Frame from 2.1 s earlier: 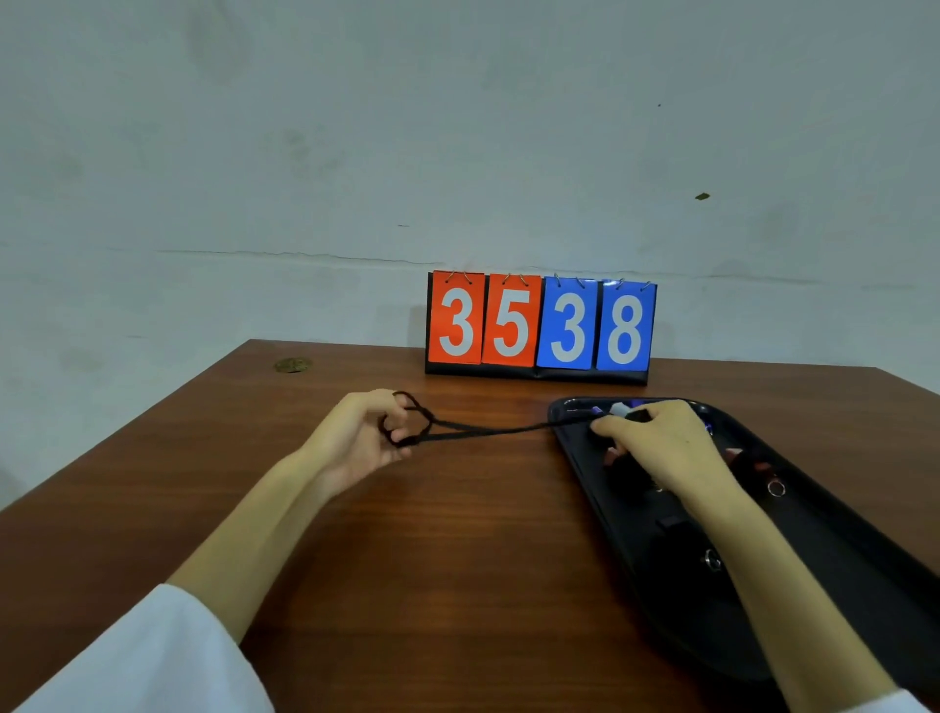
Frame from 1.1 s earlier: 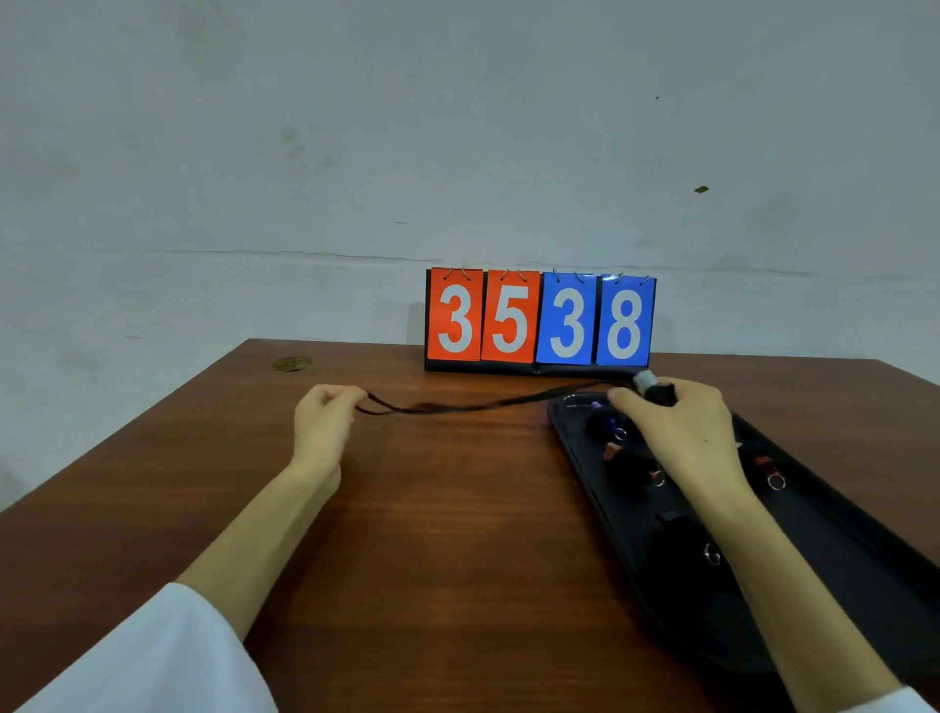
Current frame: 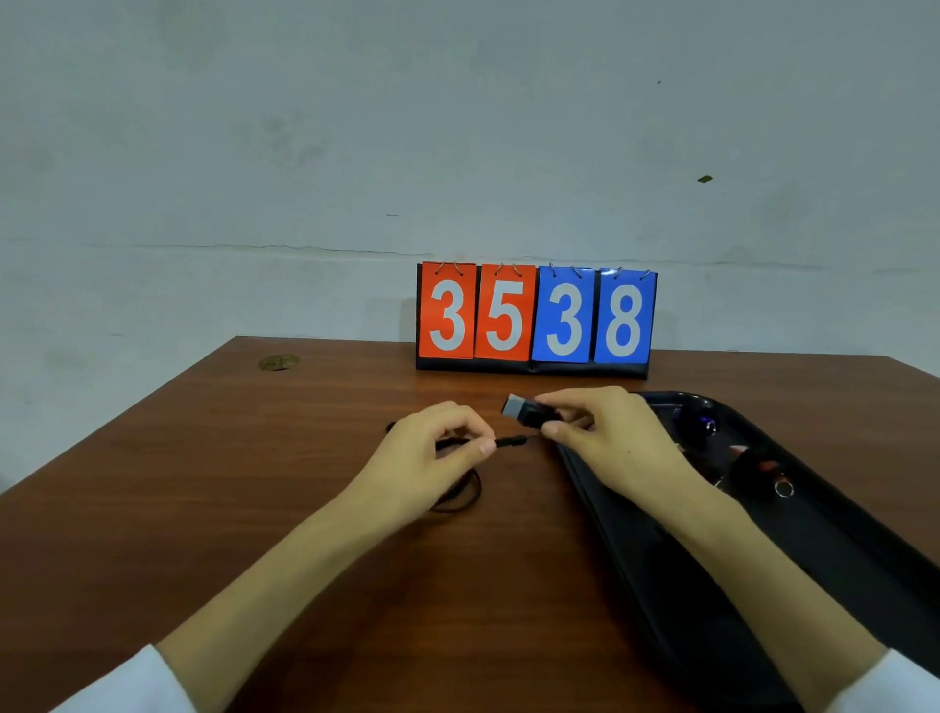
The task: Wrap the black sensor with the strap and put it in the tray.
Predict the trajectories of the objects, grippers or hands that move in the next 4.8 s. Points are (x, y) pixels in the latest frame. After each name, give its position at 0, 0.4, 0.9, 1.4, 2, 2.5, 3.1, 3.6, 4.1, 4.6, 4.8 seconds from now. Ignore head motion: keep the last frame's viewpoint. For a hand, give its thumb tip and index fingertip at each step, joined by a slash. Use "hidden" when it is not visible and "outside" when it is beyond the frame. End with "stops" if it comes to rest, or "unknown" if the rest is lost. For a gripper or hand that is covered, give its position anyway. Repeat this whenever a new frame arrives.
black whistle-shaped sensor with gray tip and strap: (533, 413) (496, 474) (528, 381) (509, 445) (484, 504) (511, 444) (539, 413) (485, 524) (522, 413) (531, 420) (518, 430)
left hand: (491, 442)/(501, 445) (477, 433)/(497, 446) (501, 454)/(536, 473) (479, 436)/(526, 430) (429, 438)/(446, 443) (515, 463)/(535, 466) (536, 463)/(547, 470) (431, 380)/(500, 415) (500, 464)/(514, 471) (521, 460)/(523, 484) (518, 452)/(522, 473)
right hand: (541, 423)/(529, 386) (509, 484)/(500, 461) (541, 395)/(545, 371) (518, 455)/(511, 431) (512, 511)/(491, 498) (532, 459)/(518, 451) (546, 423)/(552, 405) (508, 525)/(494, 514) (536, 426)/(537, 407) (538, 431)/(545, 414) (526, 447)/(529, 429)

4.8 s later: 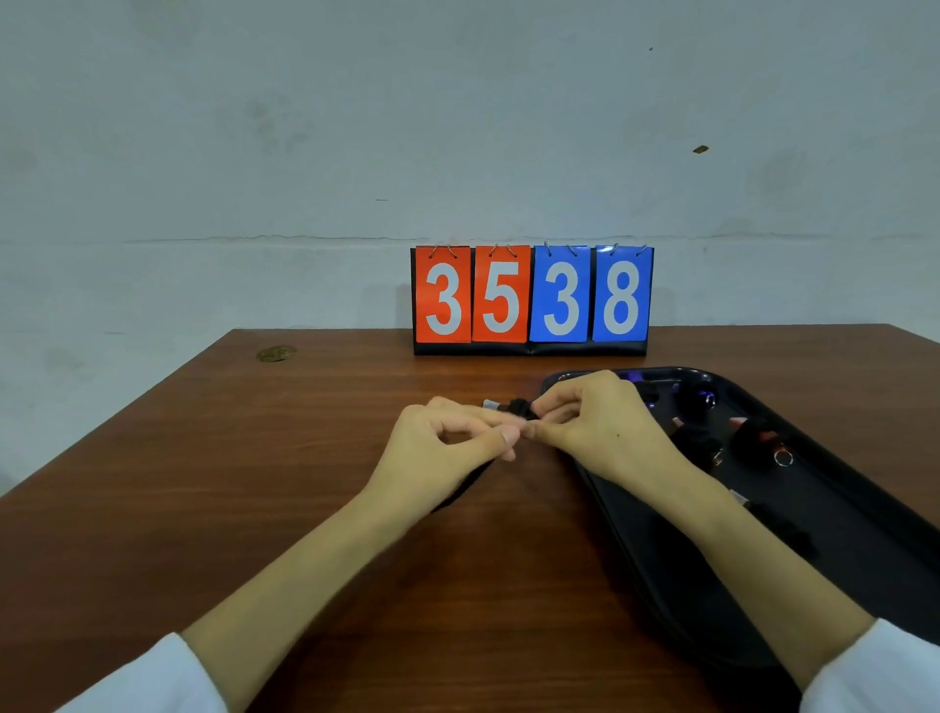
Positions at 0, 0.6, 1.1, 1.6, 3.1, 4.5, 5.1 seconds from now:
black whistle-shaped sensor with gray tip and strap: (514, 409) (475, 473) (503, 405) (516, 407) (878, 468) (867, 538) (864, 533)
left hand: (514, 429)/(518, 451) (448, 430)/(499, 409) (501, 438)/(511, 437) (512, 430)/(517, 426) (861, 494)/(887, 461) (706, 451)/(720, 454) (833, 501)/(856, 502)
right hand: (522, 425)/(525, 407) (496, 478)/(487, 462) (519, 416)/(517, 402) (528, 414)/(531, 394) (883, 497)/(876, 448) (875, 487)/(858, 482) (881, 541)/(896, 549)

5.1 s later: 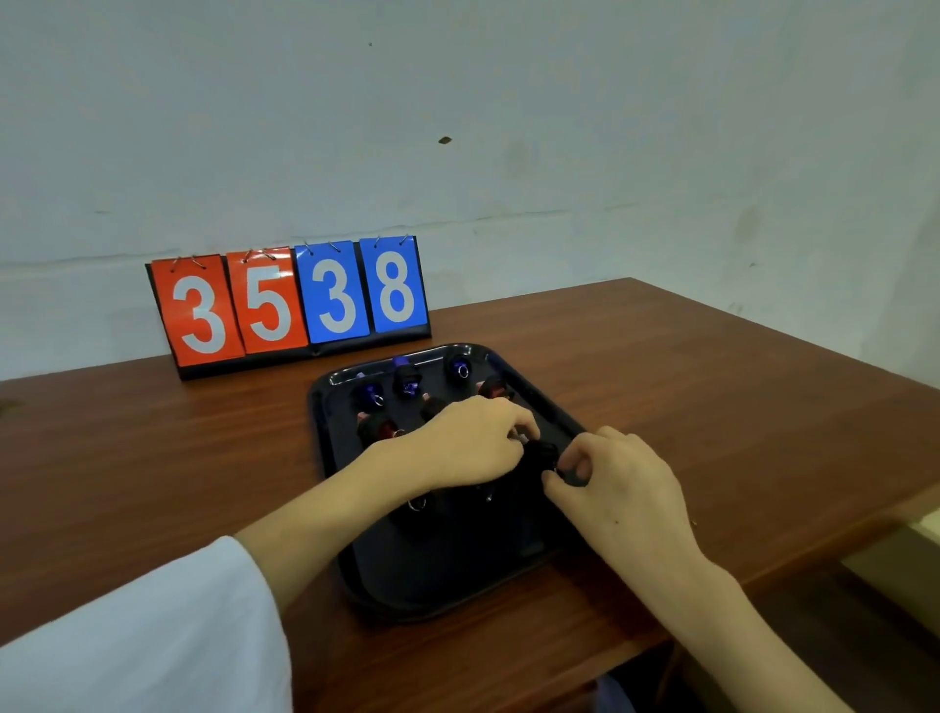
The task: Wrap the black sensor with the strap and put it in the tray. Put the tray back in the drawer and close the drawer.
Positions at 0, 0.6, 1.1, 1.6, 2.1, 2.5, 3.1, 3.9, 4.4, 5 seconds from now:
black whistle-shaped sensor with gray tip and strap: (540, 457) (556, 412) (590, 361) (563, 410) (517, 434) (558, 388) (543, 420) (552, 460) stops
left hand: (517, 437)/(542, 433) (500, 426)/(540, 356) (549, 427)/(574, 421) (554, 414)/(578, 380) (528, 383)/(521, 418) (526, 382)/(562, 400) (537, 418)/(535, 424) (542, 441)/(513, 452) (453, 359)/(451, 373) (325, 449)/(319, 446)
right hand: (544, 461)/(556, 464) (576, 422)/(574, 412) (610, 373)/(608, 369) (576, 411)/(581, 415) (549, 448)/(548, 441) (578, 411)/(584, 411) (546, 440)/(556, 431) (538, 456)/(532, 427) (590, 383)/(595, 386) (544, 402)/(543, 390)

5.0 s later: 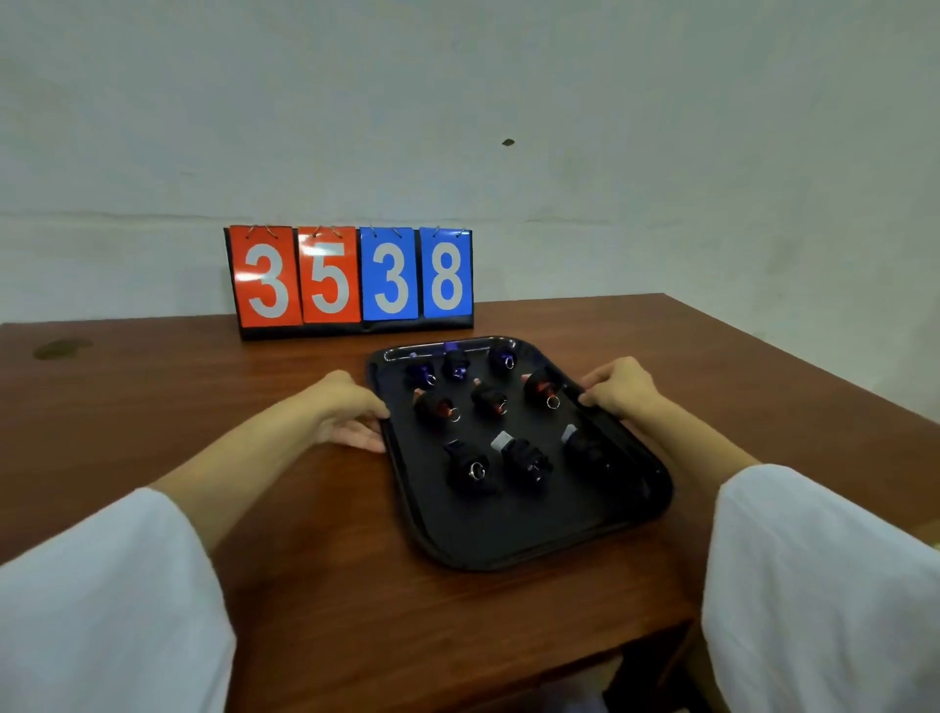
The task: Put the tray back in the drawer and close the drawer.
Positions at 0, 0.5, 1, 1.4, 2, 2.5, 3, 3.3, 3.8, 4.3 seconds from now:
black whistle-shaped sensor with gray tip and strap: (587, 451) (647, 491) outside outside outside outside outside outside outside outside
black plastic tray: (508, 441) (556, 470) outside outside outside outside outside outside outside outside
left hand: (384, 420)/(374, 417) (425, 437)/(431, 434) (715, 552)/(713, 552) outside outside (837, 698)/(794, 649) outside/(828, 690) outside/(803, 672) outside outside
right hand: (583, 402)/(582, 391) (651, 430)/(644, 417) outside outside outside outside outside outside outside outside

